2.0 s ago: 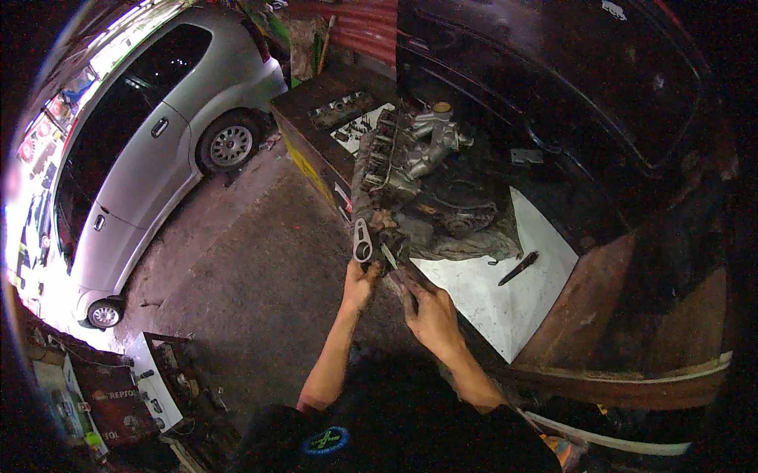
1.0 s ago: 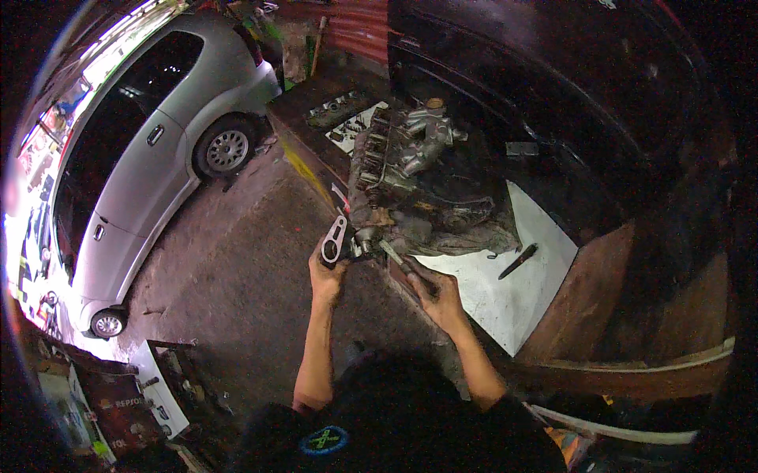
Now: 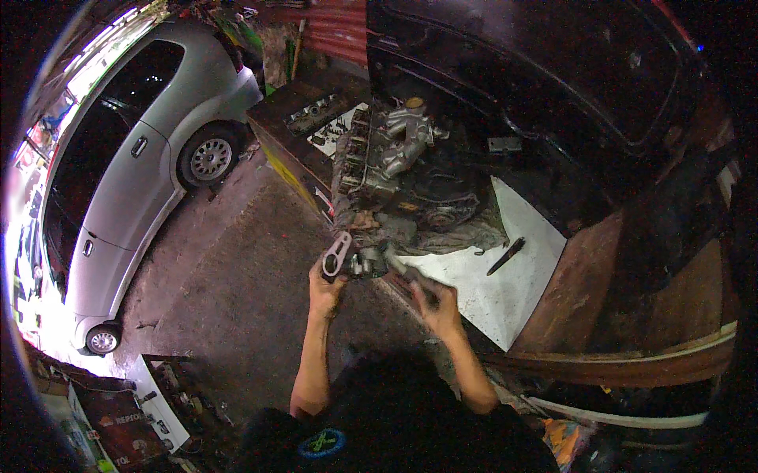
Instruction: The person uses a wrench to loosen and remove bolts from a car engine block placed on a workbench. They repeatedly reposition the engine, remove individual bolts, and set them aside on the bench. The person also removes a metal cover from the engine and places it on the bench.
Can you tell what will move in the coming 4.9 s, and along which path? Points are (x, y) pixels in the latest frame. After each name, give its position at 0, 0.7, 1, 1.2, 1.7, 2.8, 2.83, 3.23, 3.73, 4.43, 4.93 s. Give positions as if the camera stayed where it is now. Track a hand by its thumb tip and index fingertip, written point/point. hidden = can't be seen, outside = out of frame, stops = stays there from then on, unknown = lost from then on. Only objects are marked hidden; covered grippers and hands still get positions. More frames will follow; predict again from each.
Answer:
gray metal engine housing with oval flange: (354, 259) (347, 251) (351, 245) (347, 245) (345, 246) (286, 256) (286, 255) (284, 252) (292, 240) (310, 246) (313, 248)
scraper knife with dark handle: (409, 273) (405, 279) (394, 284) (403, 277) (384, 274) (342, 270) (341, 269) (334, 271) (347, 257) (360, 253) (352, 262)
left hand: (345, 274)/(331, 251) (330, 255)/(328, 250) (360, 262)/(331, 240) (353, 261)/(320, 239) (353, 261)/(314, 243) (305, 267)/(264, 260) (303, 266)/(264, 260) (297, 263)/(263, 254) (305, 255)/(266, 239) (322, 263)/(284, 246) (322, 267)/(282, 250)
right hand: (420, 286)/(423, 278) (412, 293)/(415, 281) (403, 299)/(406, 287) (414, 290)/(416, 276) (400, 285)/(400, 275) (355, 283)/(353, 270) (355, 284)/(353, 271) (355, 279)/(352, 266) (358, 268)/(357, 258) (369, 262)/(368, 252) (360, 269)/(359, 261)

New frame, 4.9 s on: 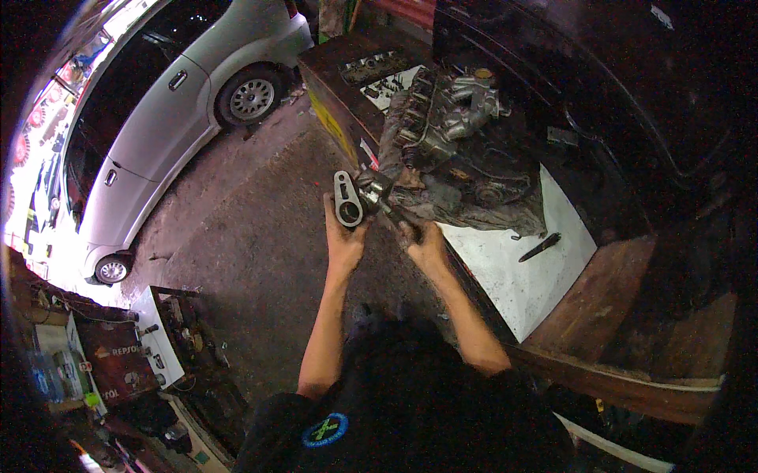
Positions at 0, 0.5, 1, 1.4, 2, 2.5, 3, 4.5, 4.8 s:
gray metal engine housing with oval flange: (359, 196) (355, 196) (377, 203) (376, 200) (375, 201) (378, 213) (380, 220) (373, 238) (374, 236)
scraper knife with dark handle: (396, 219) (400, 223) (420, 218) (414, 223) (406, 228) (394, 228) (402, 224) (415, 231) (416, 232)
left hand: (366, 218)/(325, 193) (366, 217)/(330, 191) (373, 224)/(361, 191) (371, 222)/(366, 190) (358, 219)/(358, 188) (369, 233)/(371, 204) (376, 238)/(374, 208) (388, 251)/(386, 221) (386, 250)/(384, 223)
right hand: (403, 227)/(403, 218) (411, 230)/(414, 216) (430, 225)/(429, 212) (424, 235)/(427, 224) (415, 237)/(418, 220) (393, 229)/(403, 221) (400, 226)/(410, 212) (423, 225)/(433, 206) (426, 225)/(433, 207)

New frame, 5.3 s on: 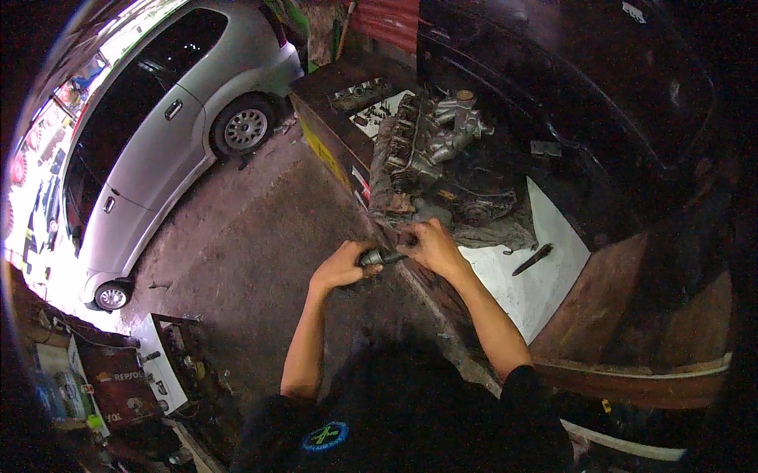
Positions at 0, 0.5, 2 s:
gray metal engine housing with oval flange: (370, 259) (370, 265) (357, 230)
scraper knife with dark handle: (398, 254) (409, 239) (392, 250)
left hand: (380, 269)/(376, 252) (383, 261)/(376, 238) (335, 218)/(334, 211)
right hand: (404, 249)/(406, 229) (428, 223)/(432, 207) (407, 258)/(412, 248)

